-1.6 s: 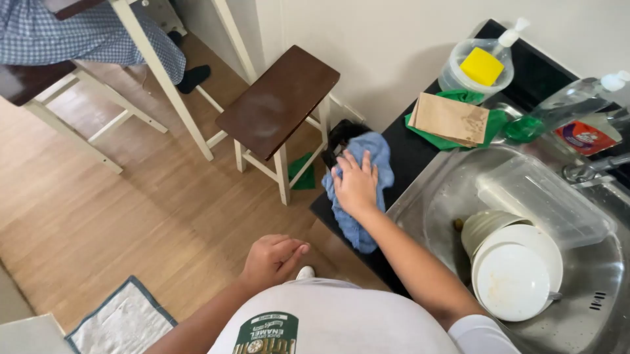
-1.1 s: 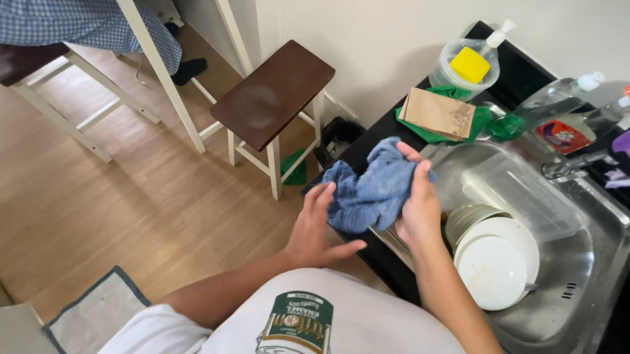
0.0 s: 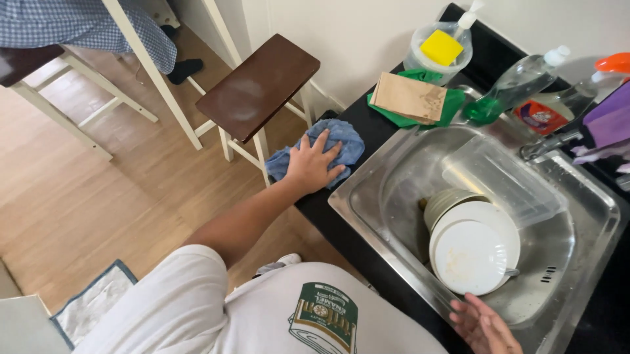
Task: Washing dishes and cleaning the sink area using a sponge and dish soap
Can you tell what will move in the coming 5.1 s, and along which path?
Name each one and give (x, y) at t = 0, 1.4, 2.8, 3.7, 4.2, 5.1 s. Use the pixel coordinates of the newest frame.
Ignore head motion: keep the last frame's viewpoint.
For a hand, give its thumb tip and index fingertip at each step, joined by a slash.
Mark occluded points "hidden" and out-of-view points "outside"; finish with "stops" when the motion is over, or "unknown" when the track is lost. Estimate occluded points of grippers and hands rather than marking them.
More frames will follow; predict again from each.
blue cloth: (320, 152) (299, 181) (451, 266) (620, 194) stops
brown paper bag: (408, 98) (408, 98) (408, 98) (411, 114) (450, 157) (441, 203)
green cloth: (421, 106) (421, 106) (421, 106) (431, 91) (435, 116) (422, 176)
left hand: (344, 167)/(341, 142) (310, 213)/(322, 189) (458, 201)/(433, 216) (385, 101)/(379, 95) (416, 158)/(411, 157) (426, 224)/(432, 207)
right hand: (483, 317)/(467, 297) (440, 291)/(430, 277) (449, 264)/(486, 246) (551, 226)/(592, 236) (473, 199)/(434, 194) (430, 211)/(457, 210)

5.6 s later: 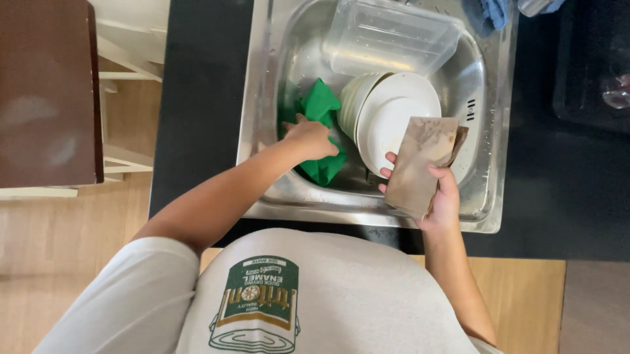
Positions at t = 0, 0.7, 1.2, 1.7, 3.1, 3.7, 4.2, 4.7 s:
brown paper bag: (423, 165) (416, 159) (418, 166) (415, 168) (378, 111) (151, 81) (168, 72) (200, 72)
green cloth: (319, 136) (245, 85) (175, 137) (266, 147) (323, 133) stops
left hand: (342, 151)/(323, 141) (192, 73)/(190, 56) (127, 121)/(70, 70) (264, 189)/(240, 155) (219, 196)/(208, 163) (94, 134)/(69, 109) (135, 72)/(137, 69) (149, 97)/(146, 101)
right hand: (430, 166)/(402, 149) (425, 163)/(423, 147) (435, 171)/(428, 151) (435, 178)/(431, 159) (387, 123)/(388, 110) (308, 145)/(318, 117) (333, 148)/(343, 131) (330, 141)/(337, 128)

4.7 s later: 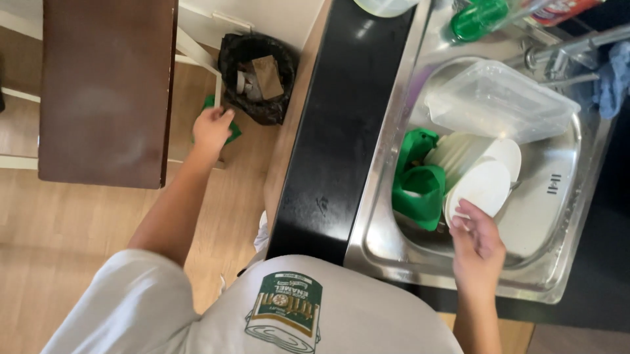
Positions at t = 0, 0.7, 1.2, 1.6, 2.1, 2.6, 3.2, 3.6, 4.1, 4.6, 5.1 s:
chrome faucet handle: (556, 71) hidden hidden hidden hidden hidden (571, 72) (555, 69) (545, 62) hidden hidden
left hand: (230, 110)/(221, 110) (213, 193)/(207, 186) (271, 277)/(282, 275) (449, 316)/(440, 307) (416, 314)/(407, 316) (479, 250)/(478, 243) (541, 56)/(561, 26) (523, 51)/(527, 54) (522, 47)/(513, 48) (539, 61)/(525, 63) (548, 82)/(545, 74)
right hand: (457, 220)/(461, 206) (424, 231)/(422, 206) (568, 264)/(561, 248) (591, 258)/(580, 243) (579, 264)/(564, 249) (596, 286)/(590, 268) (589, 310)/(577, 289) (590, 297)/(578, 278) (590, 302)/(578, 280) (582, 298)/(569, 277) outside

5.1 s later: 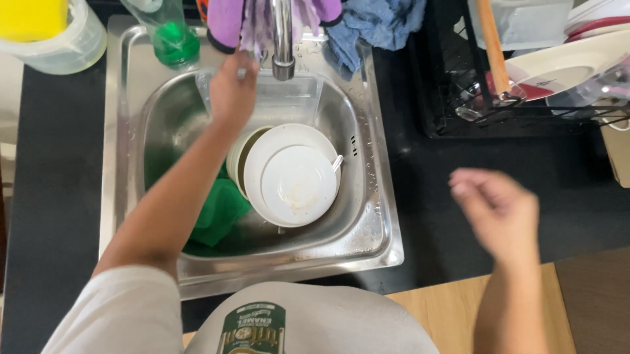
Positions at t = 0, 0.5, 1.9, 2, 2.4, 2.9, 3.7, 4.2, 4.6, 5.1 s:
translucent plastic container: (522, 24) (525, 19) (539, 31) (545, 27) (518, 38) stops
left hand: (253, 66)/(250, 61) (233, 145)/(228, 130) (255, 75)/(240, 55) (250, 76)/(243, 62) (232, 76)/(231, 70) (236, 70)/(237, 69) (268, 56)/(252, 76) (253, 59)/(249, 65) (256, 57)/(240, 55) (251, 55)/(245, 71)
right hand: (459, 185)/(456, 176) (523, 56)/outside (563, 38)/outside (567, 39)/outside (469, 186)/(480, 168) (441, 196)/(451, 178) (398, 202)/(392, 195) (393, 203)/(389, 198) (390, 205)/(385, 198) (376, 201)/(371, 196)

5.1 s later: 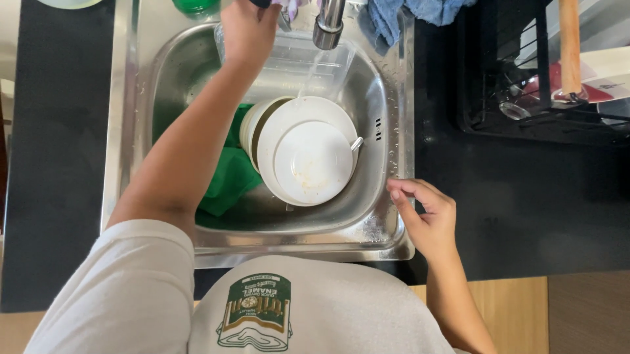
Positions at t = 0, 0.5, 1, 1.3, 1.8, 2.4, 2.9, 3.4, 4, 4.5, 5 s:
small white plate: (313, 161) (313, 161) (313, 162) (316, 160) (318, 102) (311, 90) (338, 78) (340, 73) (344, 81) (330, 97) (303, 112)
left hand: (274, 7)/(266, 25) (264, 2)/(265, 24) (283, 7)/(266, 34) (276, 44)/(252, 18) (266, 109)/(257, 102) (257, 110)/(255, 96) (295, 110)/(293, 108) (317, 122)/(296, 115) (309, 109)/(297, 108) (270, 85)/(276, 79) (257, 106)/(270, 106)
right hand: (394, 191)/(389, 185) (358, 152)/(353, 146) (341, 135)/(341, 130) (341, 134)/(342, 133) (365, 101)/(368, 100) (366, 91)/(369, 87) (390, 103)/(393, 101) (386, 111)/(389, 111) (388, 120)/(392, 120) (374, 124)/(379, 127) (277, 139)/(264, 102)

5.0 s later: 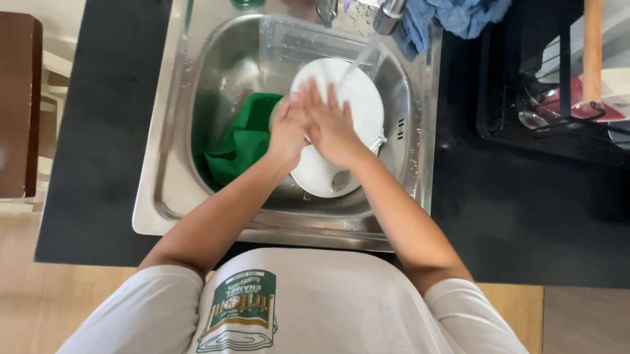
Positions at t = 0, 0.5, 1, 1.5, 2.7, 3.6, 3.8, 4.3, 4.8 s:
small white plate: (338, 102) (330, 95) (323, 95) (338, 80) (444, 157) (458, 164) stops
metal spoon: (374, 148) (374, 148) (374, 148) (374, 148) (385, 113) (410, 87) (409, 103) (458, 146) (461, 166)
large white plate: (327, 165) (327, 165) (327, 165) (327, 165) (327, 165) (327, 165) (327, 165) (332, 144) (332, 149)
left hand: (296, 92)/(304, 96) (284, 93)/(292, 87) (276, 96)/(282, 91) (288, 95)/(312, 93) (349, 127)/(348, 128) (358, 66)/(347, 84) (372, 63)/(369, 90) (332, 114)/(323, 99) (322, 100)/(315, 97)
right hand: (310, 126)/(302, 89) (295, 128)/(288, 95) (299, 141)/(287, 114) (372, 96)/(375, 73) (476, 180)/(478, 168) (478, 156)/(503, 142) (396, 125)/(415, 89) (461, 164)/(464, 157) (464, 190)/(468, 188)

